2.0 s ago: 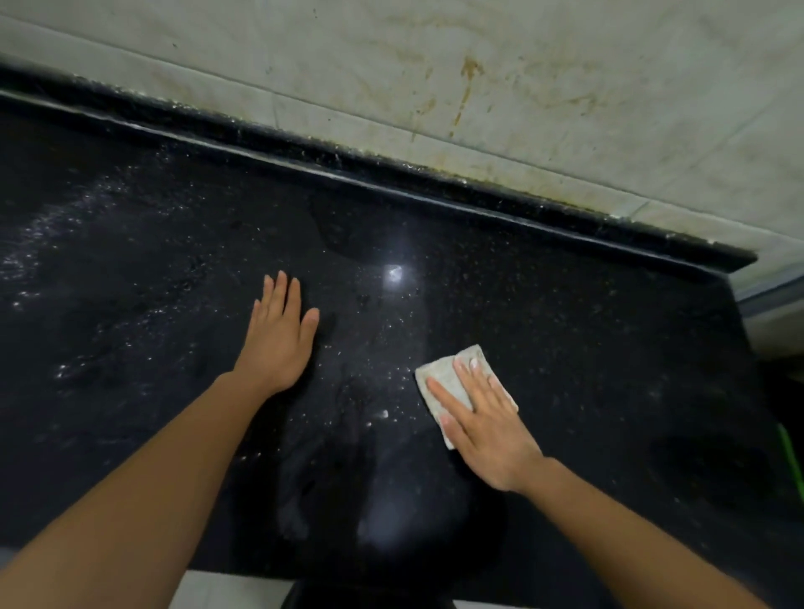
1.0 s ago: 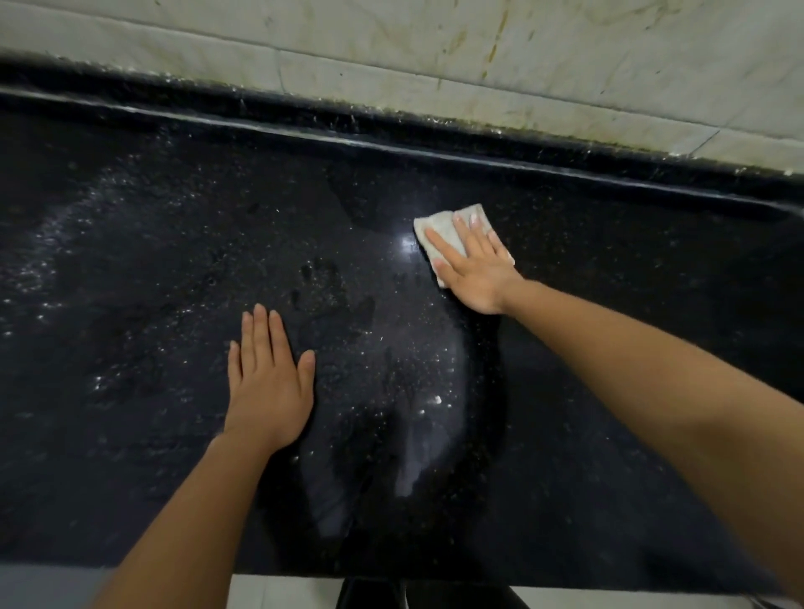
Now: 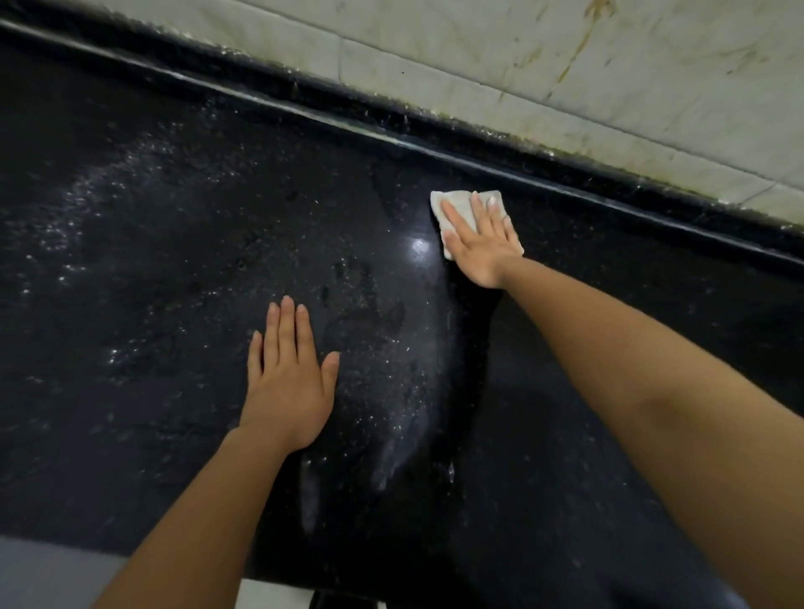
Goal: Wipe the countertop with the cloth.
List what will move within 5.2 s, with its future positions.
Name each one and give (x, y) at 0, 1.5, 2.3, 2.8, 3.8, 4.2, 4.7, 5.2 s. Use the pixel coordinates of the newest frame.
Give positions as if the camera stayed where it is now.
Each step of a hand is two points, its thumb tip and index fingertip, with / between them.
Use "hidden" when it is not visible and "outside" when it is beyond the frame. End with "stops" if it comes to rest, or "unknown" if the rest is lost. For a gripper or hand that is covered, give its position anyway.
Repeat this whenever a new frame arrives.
folded white cloth: (472, 224) (418, 403) (415, 314) (412, 220) (526, 485) (323, 540) (506, 442) (282, 505)
left hand: (330, 348)/(292, 302) (331, 345)/(289, 301) (329, 344)/(290, 299) (327, 349)/(289, 299) (266, 401)/(259, 346) (171, 456)/(133, 390) (156, 490)/(111, 415) (168, 484)/(115, 413)
right hand: (446, 232)/(446, 204) (416, 444)/(378, 417) (400, 347)/(376, 310) (401, 234)/(383, 208) (489, 478)/(507, 432) (273, 561)/(294, 489) (465, 432)/(496, 397) (261, 530)/(251, 474)

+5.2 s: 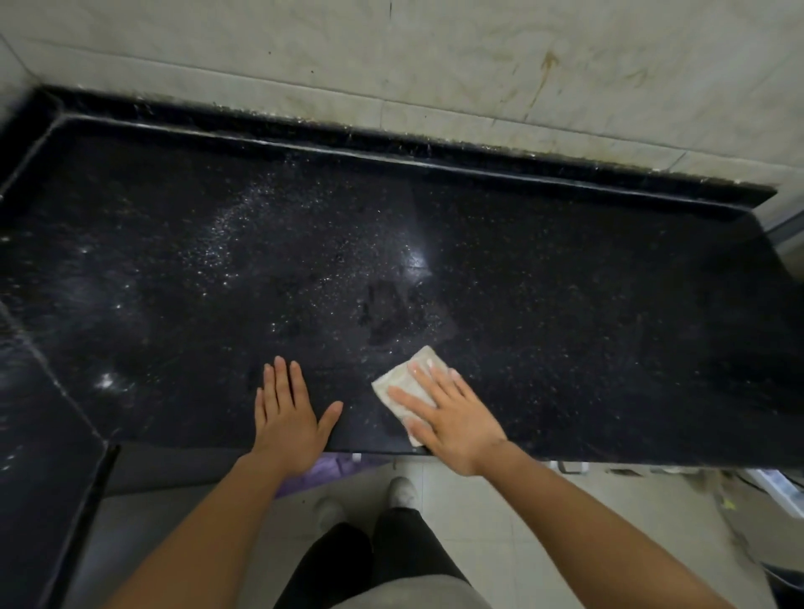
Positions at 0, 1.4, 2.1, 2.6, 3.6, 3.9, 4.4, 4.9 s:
folded white cloth: (420, 392) (470, 419) (456, 303) (435, 320) (387, 337) (398, 398) (322, 402) (371, 319)
left hand: (336, 398)/(289, 360) (325, 395)/(288, 360) (325, 391)/(283, 358) (326, 388)/(288, 360) (318, 389)/(284, 358) (309, 400)/(283, 360) (244, 420)/(188, 392) (236, 415)/(187, 392)
right hand: (410, 408)/(393, 378) (446, 422)/(463, 384) (439, 313)/(434, 288) (415, 338)/(411, 303) (365, 352)/(362, 319) (394, 425)/(367, 400) (282, 420)/(294, 376) (359, 334)/(348, 304)

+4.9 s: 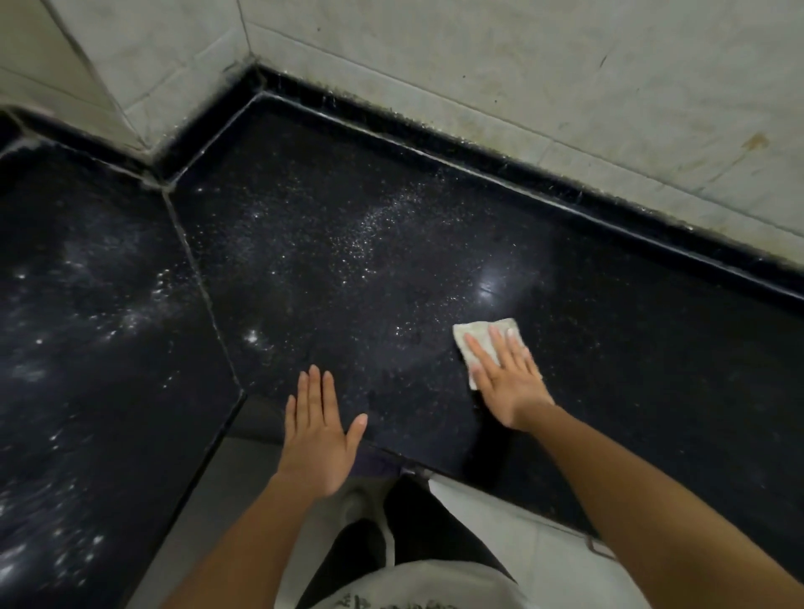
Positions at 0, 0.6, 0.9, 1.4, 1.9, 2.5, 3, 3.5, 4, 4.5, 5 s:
folded white cloth: (492, 352) (427, 391) (514, 317) (579, 257) (534, 327) (554, 237) (558, 278) (511, 215) (582, 243) (471, 194) (537, 217)
left hand: (364, 409)/(320, 370) (368, 408)/(323, 371) (401, 368)/(359, 333) (419, 321)/(389, 298) stops
right hand: (477, 363)/(472, 331) (424, 420)/(396, 399) (506, 332)/(492, 305) (558, 261)/(563, 240) (523, 348)/(505, 325) (534, 241)/(540, 222) (545, 283)/(540, 270) (491, 210)/(500, 196) (564, 243)/(574, 228) (449, 196)/(461, 178) (519, 227)/(522, 210)

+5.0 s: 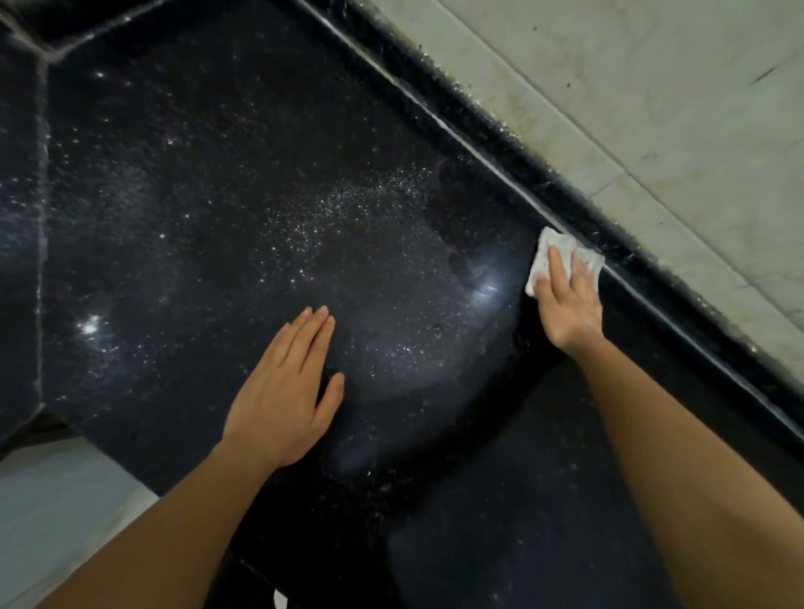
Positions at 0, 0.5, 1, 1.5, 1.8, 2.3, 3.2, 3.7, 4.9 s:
folded white cloth: (564, 269) (445, 412) (517, 228) (438, 387) (489, 258) (452, 292) (446, 293) (309, 410) (110, 382)
left hand: (340, 370)/(324, 318) (341, 373)/(324, 317) (341, 371)/(325, 317) (340, 371)/(326, 319) (339, 372)/(325, 317) (340, 373)/(326, 322) (235, 414)/(257, 359) (227, 413)/(253, 359) (28, 425)/(20, 365)
right hand: (536, 274)/(548, 250) (430, 452)/(408, 408) (490, 237)/(495, 209) (424, 429)/(401, 388) (472, 274)/(467, 240) (425, 305)/(428, 266) (414, 294)/(432, 262) (267, 418)/(308, 367) (60, 417)/(78, 351)

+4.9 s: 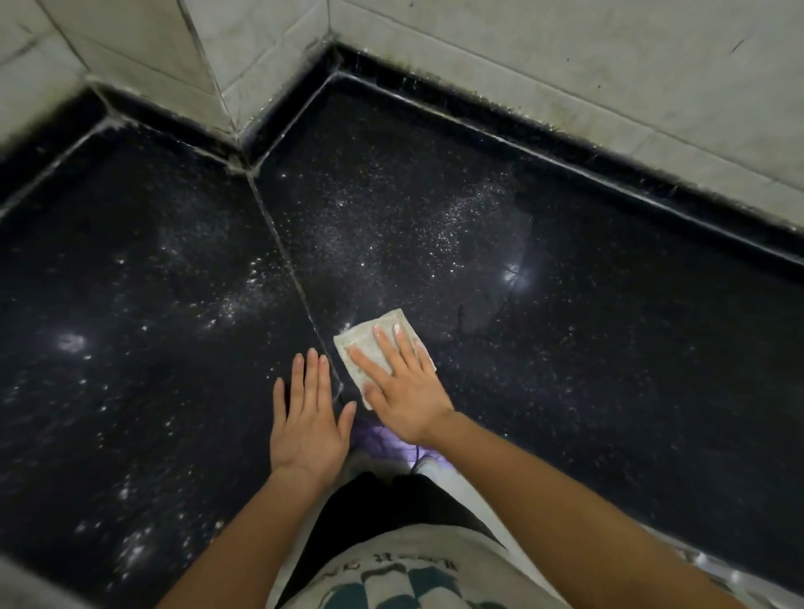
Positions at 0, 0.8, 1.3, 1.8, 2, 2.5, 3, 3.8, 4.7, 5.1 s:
folded white cloth: (383, 355) (341, 312) (524, 363) (379, 340) (440, 335) (537, 289) (524, 285) (484, 304) (470, 286) (537, 213)
left hand: (347, 393)/(312, 367) (349, 402)/(311, 359) (350, 401)/(312, 365) (350, 398)/(314, 357) (366, 376)/(325, 340) (412, 337)/(355, 308) stops
right hand: (367, 381)/(354, 343) (324, 332)/(309, 299) (505, 369)/(508, 335) (358, 363)/(346, 328) (428, 359)/(416, 326) (512, 294)/(525, 267) (516, 303)/(501, 276) (475, 330)/(458, 303) (458, 313)/(443, 284) (516, 221)/(522, 200)

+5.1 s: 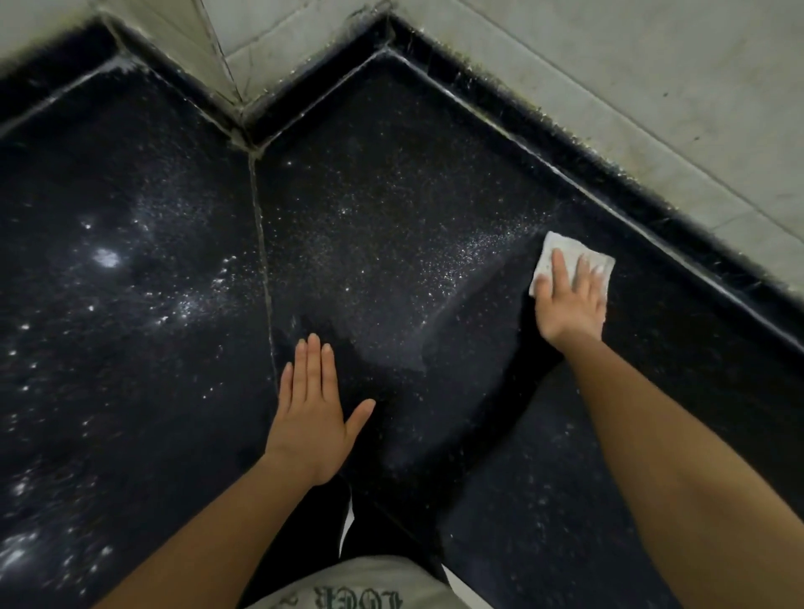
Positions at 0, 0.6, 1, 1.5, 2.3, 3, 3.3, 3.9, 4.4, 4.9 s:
folded white cloth: (572, 275) (366, 299) (464, 346) (347, 294) (515, 263) (498, 287) (605, 241) (632, 264) (495, 165) (525, 176)
left hand: (369, 396)/(317, 341) (368, 393)/(319, 342) (362, 398)/(315, 339) (362, 388)/(319, 352) (414, 335)/(420, 296) (418, 342)/(422, 297) stops
right hand: (543, 279)/(559, 254) (354, 320)/(337, 286) (449, 371)/(442, 329) (338, 314)/(323, 280) (496, 272)/(496, 242) (489, 305)/(477, 279) (575, 231)/(598, 216) (601, 262)/(620, 248) (467, 162)/(482, 143) (496, 174)/(513, 157)

